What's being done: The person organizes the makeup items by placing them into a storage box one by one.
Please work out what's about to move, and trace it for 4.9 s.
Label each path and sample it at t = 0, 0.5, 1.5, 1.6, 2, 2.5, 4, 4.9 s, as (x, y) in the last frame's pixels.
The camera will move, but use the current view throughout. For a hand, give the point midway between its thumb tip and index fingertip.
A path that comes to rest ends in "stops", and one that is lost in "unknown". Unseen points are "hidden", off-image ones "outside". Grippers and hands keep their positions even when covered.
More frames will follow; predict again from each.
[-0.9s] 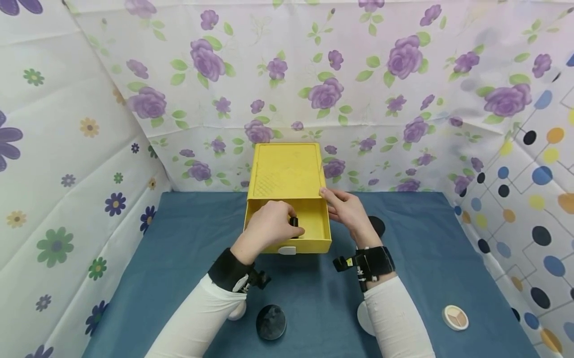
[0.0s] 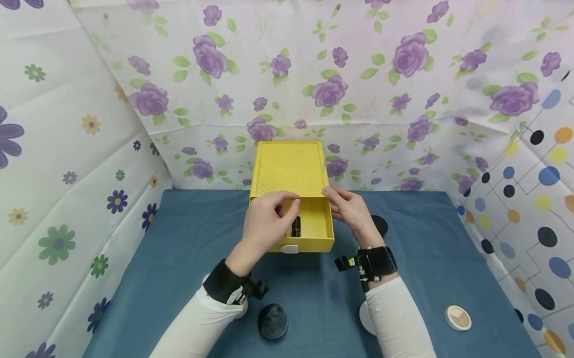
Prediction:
yellow drawer with white handle: (291, 233) (291, 233) (291, 233) (289, 232) (290, 230) (291, 217) (289, 206) (289, 206)
left hand: (296, 201) (288, 205) (293, 256) (292, 252) (291, 245) (292, 228) (274, 211) (248, 175)

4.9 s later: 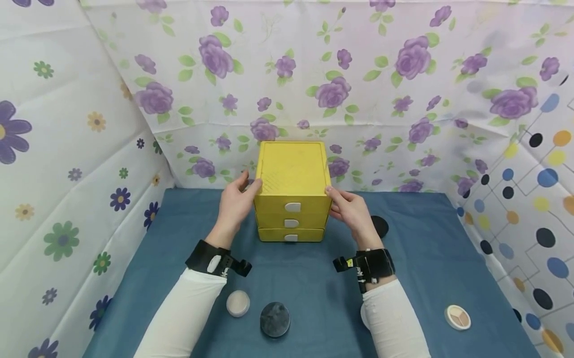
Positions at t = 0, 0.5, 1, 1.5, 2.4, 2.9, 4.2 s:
yellow drawer with white handle: (291, 222) (291, 222) (291, 222) (292, 221) (292, 228) (293, 234) (292, 237)
left hand: (252, 174) (237, 183) (265, 225) (293, 224) (292, 232) (292, 246) (290, 255)

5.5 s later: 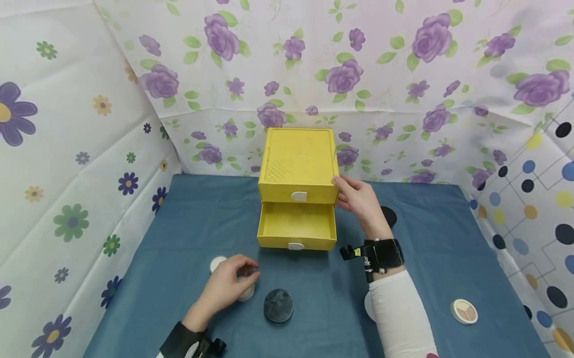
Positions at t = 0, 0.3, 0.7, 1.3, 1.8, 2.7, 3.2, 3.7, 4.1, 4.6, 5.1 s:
round white powder compact: (244, 289) (243, 286) (245, 288) (245, 287) (245, 286) (245, 282) (246, 277) (248, 265) (248, 261) (245, 252) (261, 231)
left hand: (257, 268) (256, 277) (256, 284) (253, 285) (253, 283) (254, 281) (254, 274) (251, 254) (250, 252) (246, 238) (261, 220)

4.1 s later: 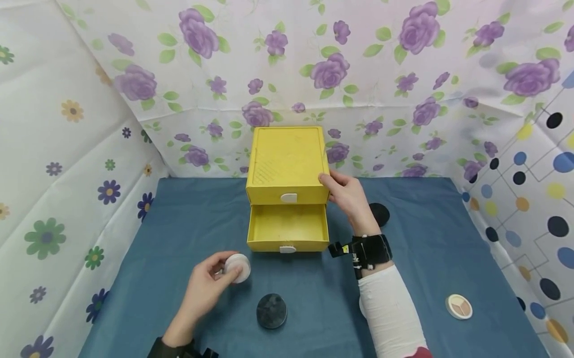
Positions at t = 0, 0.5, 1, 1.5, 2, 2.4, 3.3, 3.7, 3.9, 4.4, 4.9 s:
round white powder compact: (237, 267) (232, 258) (248, 237) (277, 224) (289, 227) (297, 230) (306, 233) (312, 233) (314, 235) stops
left hand: (239, 257) (234, 243) (248, 224) (275, 215) (288, 218) (296, 223) (305, 225) stops

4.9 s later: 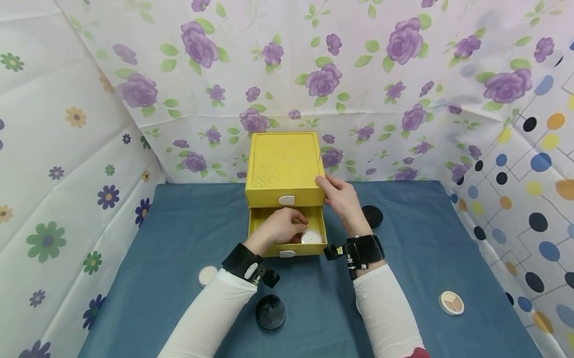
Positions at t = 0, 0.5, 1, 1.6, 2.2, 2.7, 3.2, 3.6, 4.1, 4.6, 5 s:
left hand: (304, 225) (300, 224) (294, 220) (273, 213) (229, 214) (221, 247) (215, 267) (212, 270) stops

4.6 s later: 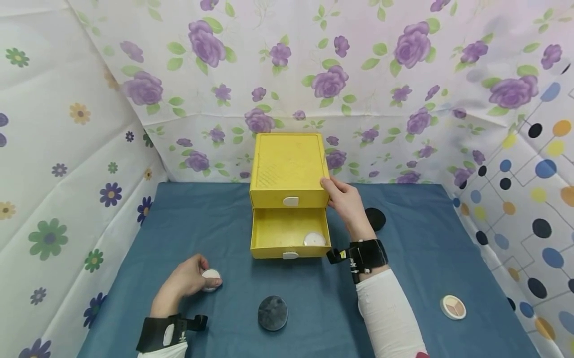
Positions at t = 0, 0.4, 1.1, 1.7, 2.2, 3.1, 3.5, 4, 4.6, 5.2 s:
round white compact with clear rim: (211, 279) (211, 279) (213, 263) (215, 253) (223, 243) (248, 233) (260, 230) (272, 230) (282, 234) (290, 235)
left hand: (213, 273) (214, 271) (215, 253) (214, 241) (222, 233) (246, 222) (256, 220) (270, 219) (282, 223) (291, 225)

